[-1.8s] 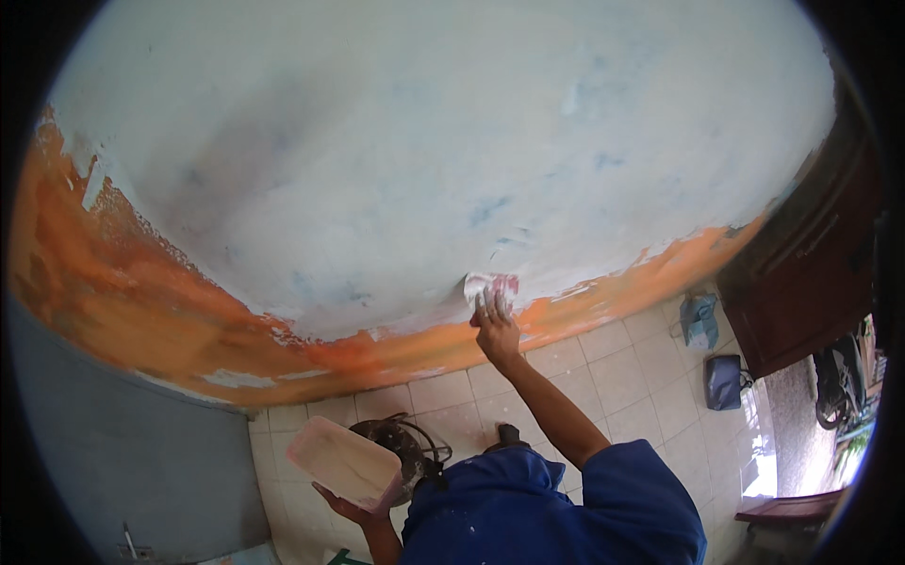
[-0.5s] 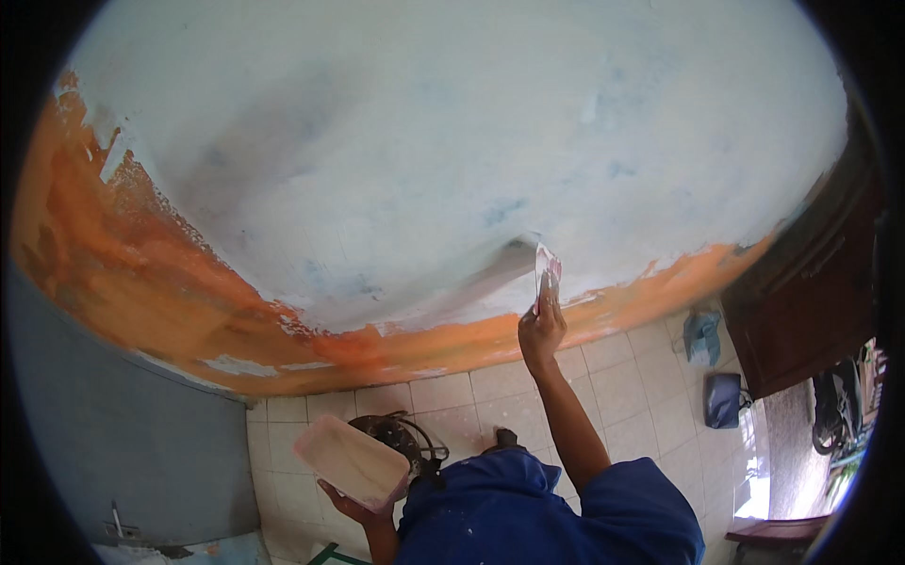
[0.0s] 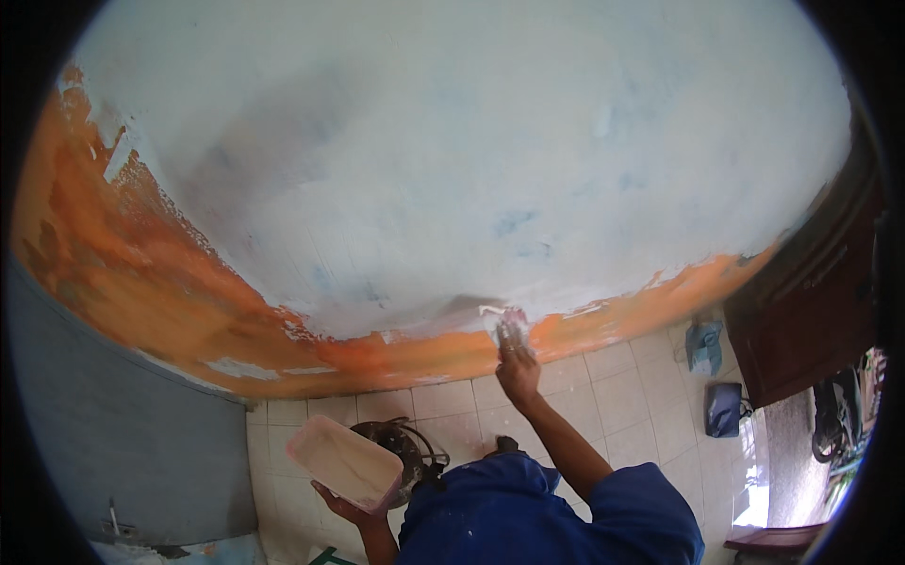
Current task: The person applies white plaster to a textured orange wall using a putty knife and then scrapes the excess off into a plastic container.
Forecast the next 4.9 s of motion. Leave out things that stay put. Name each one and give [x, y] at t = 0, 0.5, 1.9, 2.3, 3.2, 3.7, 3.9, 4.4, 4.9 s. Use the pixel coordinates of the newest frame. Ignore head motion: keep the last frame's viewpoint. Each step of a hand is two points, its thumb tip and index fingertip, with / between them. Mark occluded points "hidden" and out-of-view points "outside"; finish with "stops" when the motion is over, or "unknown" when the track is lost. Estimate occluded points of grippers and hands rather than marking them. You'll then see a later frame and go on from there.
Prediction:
red putty knife: [509, 326] [504, 299] [526, 298] [563, 287] [487, 393] [668, 362] [711, 349] [805, 206] [817, 179]
pink plastic container: [344, 462] [354, 457] [372, 453] [365, 462] [383, 443] [551, 404] [593, 394] [635, 347] [666, 340]
left hand: [317, 480]/[330, 448] [322, 476]/[338, 443] [340, 471]/[357, 440] [331, 480]/[346, 448] [341, 448]/[365, 425] [516, 398]/[541, 375] [561, 386]/[582, 366] [610, 329]/[625, 317] [653, 346]/[651, 327]
right hand: [509, 348]/[504, 324] [503, 326]/[496, 305] [528, 325]/[519, 307] [559, 310]/[562, 291] [504, 405]/[496, 384] [681, 374]/[671, 351] [722, 359]/[715, 340] [809, 233]/[807, 225] [823, 191]/[822, 186]

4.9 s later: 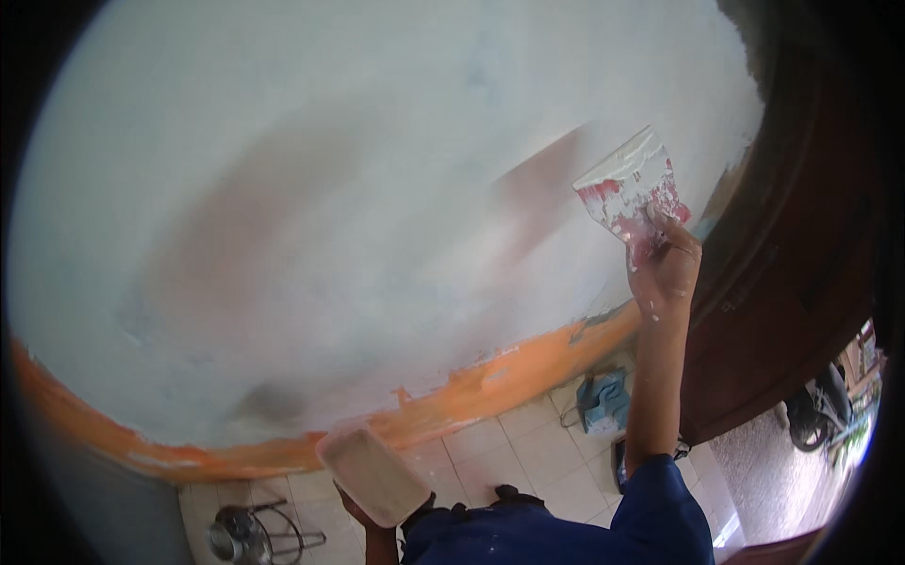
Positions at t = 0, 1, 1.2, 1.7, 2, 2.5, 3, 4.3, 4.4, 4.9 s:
red putty knife: [632, 191] [481, 328] [485, 355] [486, 320] [488, 377] [482, 357] [516, 316] [503, 331] [519, 345] [519, 312]
pink plastic container: [373, 475] [407, 528] [400, 526] [408, 519] [398, 526] [403, 528] [406, 523] [413, 516] [414, 503] [421, 514]
left hand: [339, 484]/[351, 460] [381, 550]/[378, 524] [374, 545]/[373, 522] [385, 537]/[382, 518] [372, 544]/[373, 524] [379, 547]/[375, 526] [394, 541]/[381, 522] [390, 532]/[389, 509] [386, 525]/[389, 501] [401, 530]/[395, 510]
right hand: [654, 213]/[651, 201] [478, 349]/[468, 331] [486, 373]/[473, 358] [486, 347]/[474, 326] [491, 395]/[479, 381] [486, 376]/[472, 363] [527, 324]/[524, 322] [506, 331]/[506, 336] [514, 352]/[515, 357] [523, 319]/[523, 322]

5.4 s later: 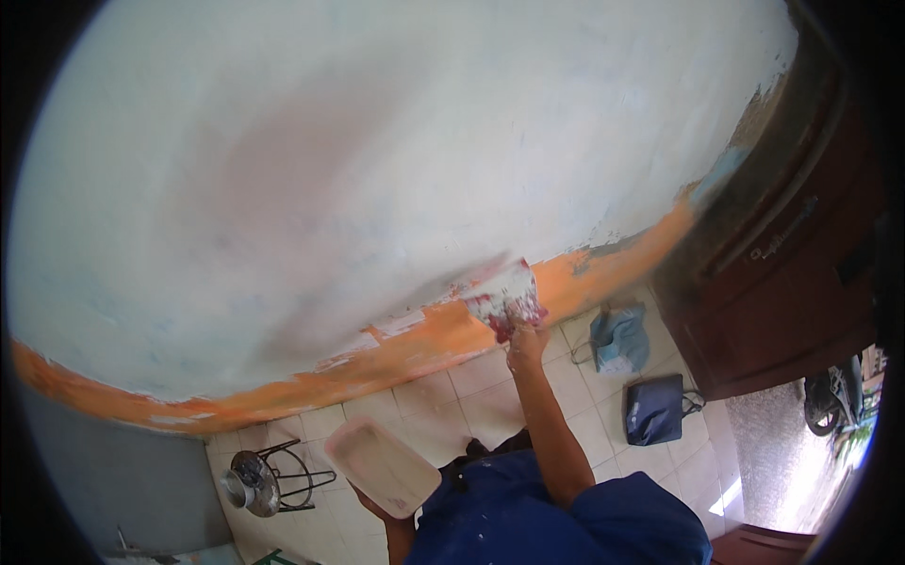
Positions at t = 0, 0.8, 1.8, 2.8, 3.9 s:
red putty knife: [505, 298] [496, 303] [515, 246] [531, 297] [535, 239]
pink plastic container: [382, 466] [382, 469] [379, 466] [389, 459] [401, 457]
left hand: [378, 485]/[353, 460] [356, 482]/[360, 458] [352, 484]/[356, 460] [360, 475]/[365, 454] [366, 473]/[377, 448]
right hand: [510, 300]/[512, 302] [499, 305]/[500, 305] [516, 255]/[519, 255] [531, 298]/[532, 299] [536, 244]/[535, 244]

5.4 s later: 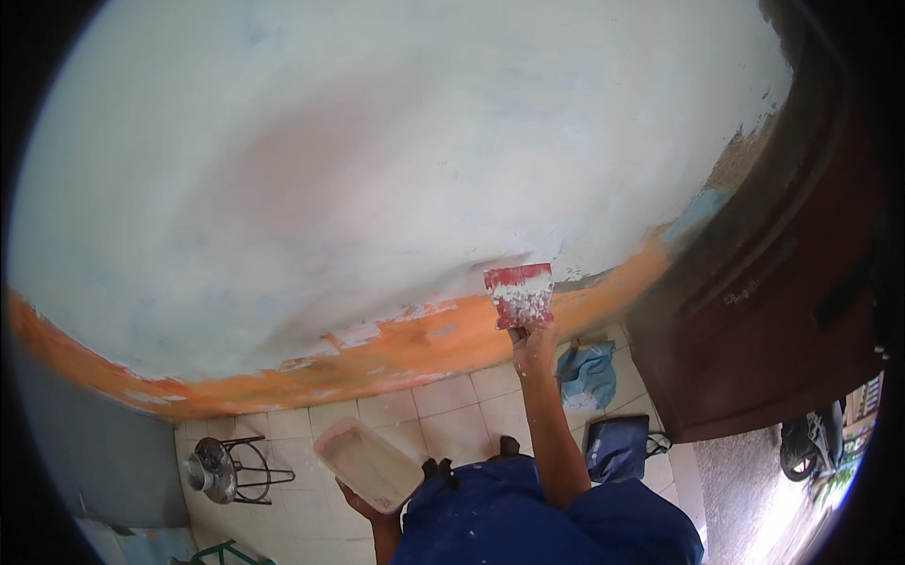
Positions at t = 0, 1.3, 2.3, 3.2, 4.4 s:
red putty knife: [520, 294] [496, 273] [527, 329] [573, 254] [557, 289]
pink plastic container: [368, 463] [358, 474] [376, 449] [413, 426] [467, 422]
left hand: [341, 481]/[348, 456] [334, 490]/[341, 466] [349, 466]/[360, 441] [385, 440]/[390, 418] [448, 441]/[446, 415]
right hand: [524, 309]/[524, 300] [501, 276]/[505, 276] [547, 341]/[552, 335] [571, 264]/[569, 260] [558, 298]/[557, 296]

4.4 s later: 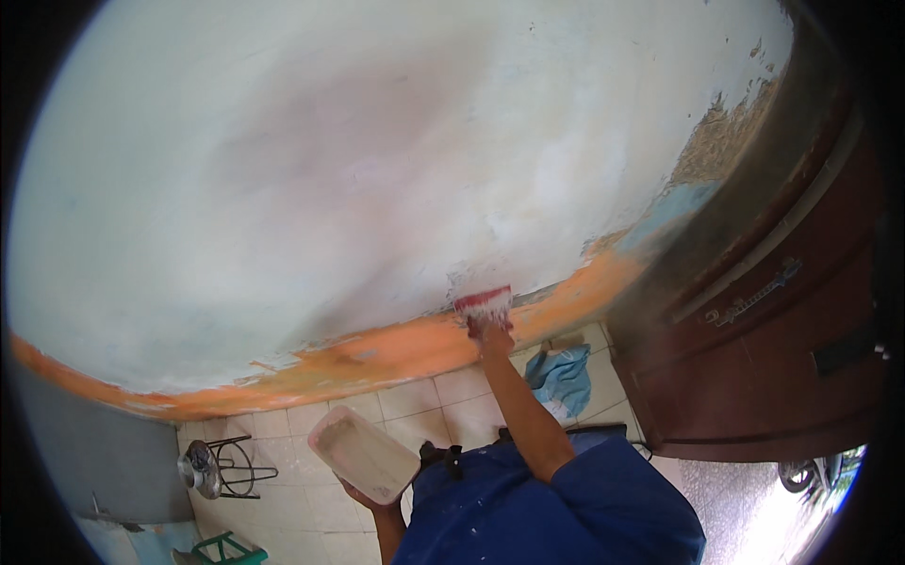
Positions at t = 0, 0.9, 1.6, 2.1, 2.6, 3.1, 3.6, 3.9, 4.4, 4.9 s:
red putty knife: [485, 308] [527, 366] [519, 399] [487, 406] [513, 389] [514, 383] [492, 411] [493, 410] [500, 408] [559, 412]
pink plastic container: [363, 455] [413, 442] [474, 406] [462, 414] [483, 409] [487, 405] [487, 407] [485, 416] [487, 424] [484, 424]
left hand: [340, 473]/[345, 446] [373, 454]/[391, 426] [425, 410]/[454, 379] [402, 403]/[443, 374] [426, 412]/[463, 371] [425, 411]/[463, 368] [409, 410]/[450, 374] [420, 407]/[454, 376] [401, 412]/[447, 381] unknown
right hand: [485, 318]/[487, 314] [539, 381]/[538, 374] [538, 411]/[543, 381] [506, 430]/[519, 390] [524, 400]/[534, 374] [529, 399]/[532, 363] [501, 429]/[492, 389] [507, 428]/[489, 389] [522, 406]/[511, 383] [590, 399]/[581, 382]

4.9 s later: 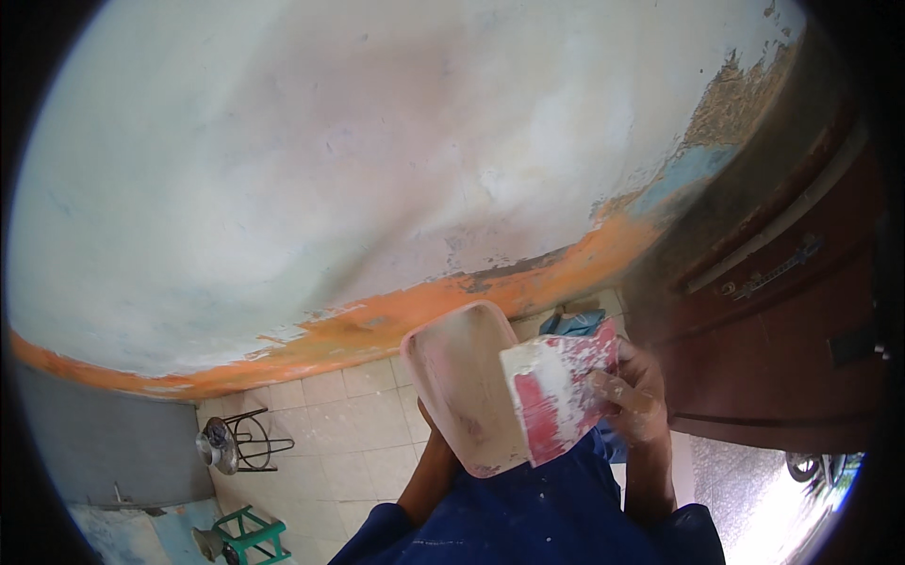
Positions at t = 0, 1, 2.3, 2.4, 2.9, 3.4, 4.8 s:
red putty knife: [559, 388] [483, 383] [718, 232] [763, 167] [724, 93] [699, 135] [689, 162]
pink plastic container: [485, 395] [479, 394] [477, 369] [486, 366] [534, 353] [553, 353] [557, 360]
right hand: [592, 377]/[584, 357] [497, 380]/[496, 360] [729, 257]/[729, 237] [770, 201]/[771, 182] [723, 132]/[718, 95] [697, 174]/[691, 142] [693, 187]/[689, 160]

